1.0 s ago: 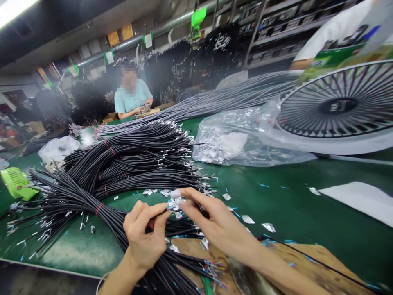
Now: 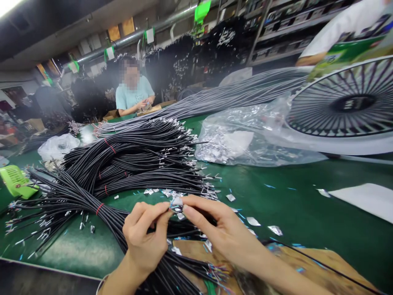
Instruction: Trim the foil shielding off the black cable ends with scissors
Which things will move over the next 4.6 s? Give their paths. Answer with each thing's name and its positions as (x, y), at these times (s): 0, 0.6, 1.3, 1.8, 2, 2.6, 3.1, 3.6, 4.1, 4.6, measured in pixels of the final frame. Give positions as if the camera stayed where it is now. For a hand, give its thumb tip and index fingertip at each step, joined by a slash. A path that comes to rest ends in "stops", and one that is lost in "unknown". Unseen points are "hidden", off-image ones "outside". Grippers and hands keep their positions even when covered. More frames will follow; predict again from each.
small black snip scissors: (206, 216) (206, 220) (190, 193) (187, 199) (190, 193) (195, 195) (191, 195) (197, 199) (191, 188) (202, 201)
left hand: (165, 208)/(168, 210) (160, 207)/(169, 221) (170, 207)/(172, 216) (165, 205)/(171, 220) (163, 204)/(168, 218) (165, 205)/(169, 223) (168, 203)/(170, 216) (164, 203)/(168, 222) (174, 206)/(176, 211) (167, 211)/(175, 212)
right hand: (180, 205)/(169, 210) (183, 207)/(171, 208) (173, 205)/(179, 208) (179, 197)/(180, 205) (176, 197)/(179, 205) (174, 197)/(182, 203) (174, 203)/(181, 207) (179, 194)/(185, 202) (176, 194)/(188, 202) (181, 201)/(194, 211)

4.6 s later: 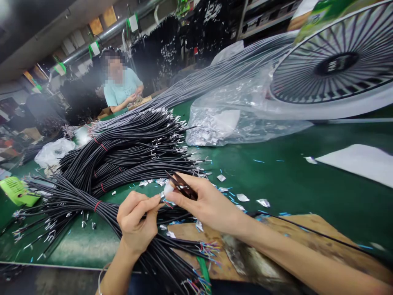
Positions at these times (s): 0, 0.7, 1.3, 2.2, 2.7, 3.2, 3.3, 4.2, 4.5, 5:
small black snip scissors: (183, 187) (195, 195) (187, 200) (188, 202) (189, 202) (182, 187) (178, 182) (184, 185) (182, 192) (191, 179)
left hand: (155, 201)/(162, 200) (157, 199)/(165, 200) (147, 200)/(153, 196) (150, 199)/(156, 204) (153, 198)/(160, 214) (159, 200)/(165, 207) (158, 198)/(164, 206) (157, 196)/(160, 207) (156, 196)/(160, 201) (158, 200)/(158, 206)
right hand: (163, 190)/(178, 197) (173, 194)/(166, 195) (167, 193)/(158, 199) (166, 192)/(159, 202) (167, 193)/(160, 199) (158, 192)/(170, 198) (156, 195)/(168, 198) (164, 178)/(173, 191) (165, 189)/(166, 193) (167, 181)/(170, 188)

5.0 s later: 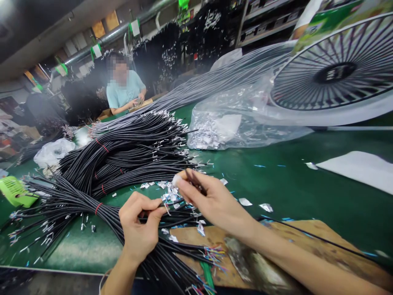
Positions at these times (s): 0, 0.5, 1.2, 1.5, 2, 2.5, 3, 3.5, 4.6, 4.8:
small black snip scissors: (195, 182) (192, 199) (194, 203) (196, 206) (196, 204) (196, 203) (185, 190) (189, 190) (178, 193) (202, 166)
black cable with foil-wrapped end: (162, 203) (160, 205) (156, 204) (157, 204) (158, 203) (155, 199) (158, 201) (163, 201) (163, 202) (157, 200)
left hand: (161, 203)/(161, 209) (154, 204)/(159, 210) (151, 203)/(155, 209) (151, 204)/(157, 209) (153, 201)/(158, 210) (153, 197)/(161, 214) (157, 201)/(164, 212) (162, 200)/(170, 212) (160, 198)/(165, 218) (156, 196)/(160, 217)
right hand: (171, 183)/(174, 191) (172, 195)/(168, 198) (173, 195)/(168, 205) (172, 197)/(174, 213) (171, 195)/(171, 210) (171, 191)/(174, 208) (174, 175)/(178, 195) (163, 196)/(180, 203) (174, 189)/(171, 199) (184, 173)/(184, 180)

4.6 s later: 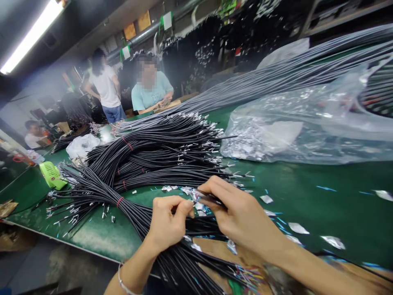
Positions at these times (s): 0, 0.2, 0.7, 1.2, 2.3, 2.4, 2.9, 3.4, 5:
small black snip scissors: (211, 198) (246, 173) (228, 196) (231, 207) (234, 203) (234, 202) (236, 197) (236, 215) hidden
black cable with foil-wrapped end: (192, 204) (183, 201) (188, 201) (190, 202) (193, 200) (194, 201) (192, 207) (190, 203) (196, 210)
left hand: (188, 200)/(191, 221) (182, 197)/(185, 219) (184, 198)/(181, 218) (187, 200)/(192, 210) (190, 203)/(189, 206) (191, 204)/(189, 208) (191, 204)/(188, 216) (187, 206)/(191, 199) (194, 208)/(199, 213)
right hand: (206, 193)/(202, 202) (220, 178)/(220, 185) (208, 190)/(212, 205) (213, 196)/(206, 202) (212, 196)/(221, 216) (211, 197)/(222, 216) (206, 193)/(220, 210) (212, 202)/(206, 200) unknown

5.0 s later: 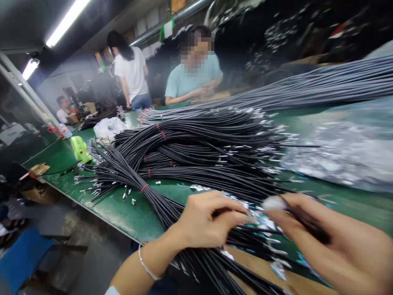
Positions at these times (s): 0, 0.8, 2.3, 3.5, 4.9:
small black snip scissors: hidden (302, 228) (304, 229) (307, 228) (296, 223)
black cable with foil-wrapped end: (247, 215) (229, 198) (234, 201) (235, 198) (225, 200)
left hand: (247, 212)/(249, 219) (223, 198)/(228, 203) (226, 199)/(229, 213) (230, 200)/(235, 202) (226, 200)/(224, 204)

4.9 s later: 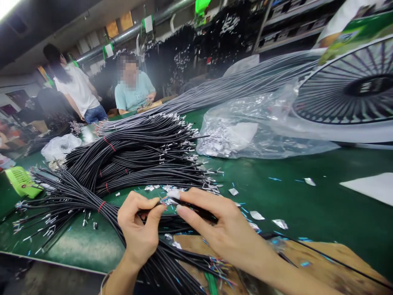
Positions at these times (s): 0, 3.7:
small black snip scissors: (196, 210) (202, 191)
right hand: (179, 201)/(168, 202) (185, 183)/(180, 185)

